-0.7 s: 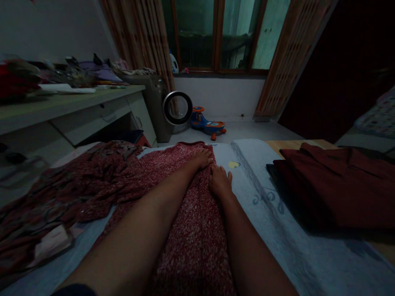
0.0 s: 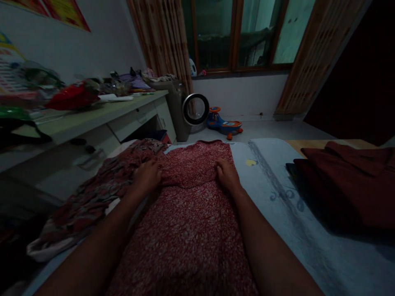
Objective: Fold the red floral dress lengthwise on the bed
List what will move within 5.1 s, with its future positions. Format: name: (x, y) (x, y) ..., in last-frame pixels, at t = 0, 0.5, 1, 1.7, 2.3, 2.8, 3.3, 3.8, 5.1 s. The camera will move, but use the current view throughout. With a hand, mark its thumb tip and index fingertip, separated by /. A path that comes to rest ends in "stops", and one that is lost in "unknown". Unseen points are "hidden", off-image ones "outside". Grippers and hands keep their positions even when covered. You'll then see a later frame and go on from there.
red floral dress: (191, 201) (187, 202) (187, 204) stops
left hand: (159, 171)/(161, 167) (141, 187)/(140, 182) (124, 174)/(122, 171) unknown
right hand: (219, 167)/(214, 161) (212, 175)/(211, 167) stops

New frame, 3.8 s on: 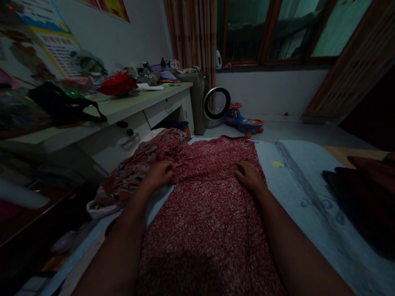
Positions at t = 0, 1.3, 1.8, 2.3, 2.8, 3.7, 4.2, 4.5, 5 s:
left hand: (170, 174)/(174, 174) (170, 170)/(171, 173) (169, 174)/(169, 171) (170, 166)/(168, 156) (170, 160)/(165, 153) (174, 151)/(173, 142) (179, 146)/(180, 137) (182, 144)/(180, 135) (217, 161)/(219, 146)
right hand: (236, 171)/(236, 164) (236, 171)/(236, 164) (236, 171)/(236, 164) (236, 172)/(236, 164) (235, 173)/(235, 163) (242, 170)/(238, 167) (243, 171)/(245, 167) (242, 172)/(246, 167) (247, 169)/(245, 170)

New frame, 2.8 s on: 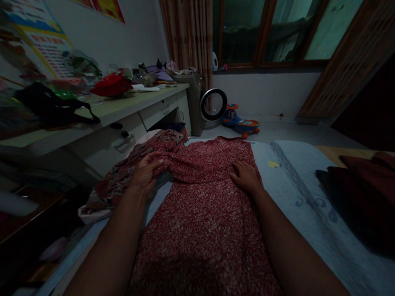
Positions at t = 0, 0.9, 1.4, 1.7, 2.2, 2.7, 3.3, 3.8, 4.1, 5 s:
red floral dress: (206, 197) (208, 196) (208, 199) (208, 201) (212, 203) (209, 204) (212, 209) (213, 209) (213, 210) (220, 206)
left hand: (165, 162)/(161, 155) (170, 153)/(168, 144) (175, 148)/(175, 139) (177, 146)/(176, 137) (212, 163)/(214, 147) (263, 253)/(295, 255) outside outside/(270, 294) outside/(260, 295) (216, 179)/(218, 180)
right hand: (231, 173)/(232, 163) (239, 171)/(235, 168) (239, 171)/(241, 168) (239, 172)/(242, 167) (243, 169)/(241, 170) (246, 181)/(246, 180) (263, 211)/(264, 198) (268, 242)/(269, 223) (272, 257)/(269, 236) (253, 176)/(249, 176)

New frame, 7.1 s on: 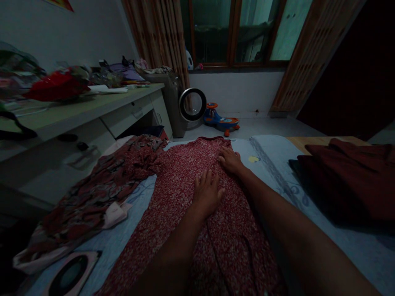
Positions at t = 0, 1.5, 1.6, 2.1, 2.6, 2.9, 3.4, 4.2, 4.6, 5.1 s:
left hand: (224, 189)/(218, 175) (232, 162)/(229, 154) (232, 162)/(229, 154) (233, 162)/(233, 160) (237, 195)/(238, 182) (238, 196)/(239, 183) (242, 235)/(240, 211) (226, 216)/(218, 193) (226, 217)/(217, 193) (222, 213)/(225, 198)
right hand: (219, 158)/(219, 151) (229, 189)/(226, 178) (230, 191)/(226, 180) (240, 216)/(232, 198) (248, 230)/(238, 211) (260, 251)/(246, 234) (234, 196)/(225, 188) (226, 207)/(222, 190) (227, 206)/(230, 187) (228, 214)/(221, 195)

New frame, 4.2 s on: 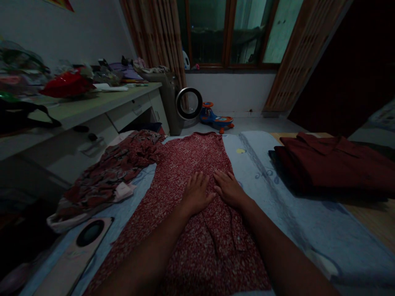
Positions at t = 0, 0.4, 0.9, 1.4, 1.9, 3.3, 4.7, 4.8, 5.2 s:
left hand: (214, 194)/(209, 177) (214, 195)/(208, 177) (211, 192)/(214, 180) (216, 198)/(214, 181) (209, 191)/(207, 177) (205, 185)/(202, 174) (211, 167)/(212, 160) stops
right hand: (215, 187)/(212, 175) (215, 187)/(219, 172) (216, 191)/(211, 178) (219, 187)/(219, 174) (211, 192)/(210, 179) (209, 170)/(210, 160) (214, 167)/(218, 159) (215, 167)/(219, 159) (215, 156)/(213, 156)

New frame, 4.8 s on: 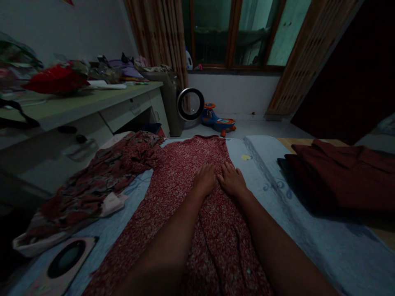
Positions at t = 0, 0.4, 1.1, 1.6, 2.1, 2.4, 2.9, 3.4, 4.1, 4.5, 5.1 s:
right hand: (218, 175)/(222, 166) (219, 163)/(216, 163) (216, 166)/(216, 157) (217, 165)/(210, 161) (214, 159)/(214, 152) (214, 158)/(211, 154) (212, 159)/(211, 152) (213, 156)/(215, 147) (214, 155)/(211, 150) (214, 160)/(210, 155) (214, 160)/(211, 154)

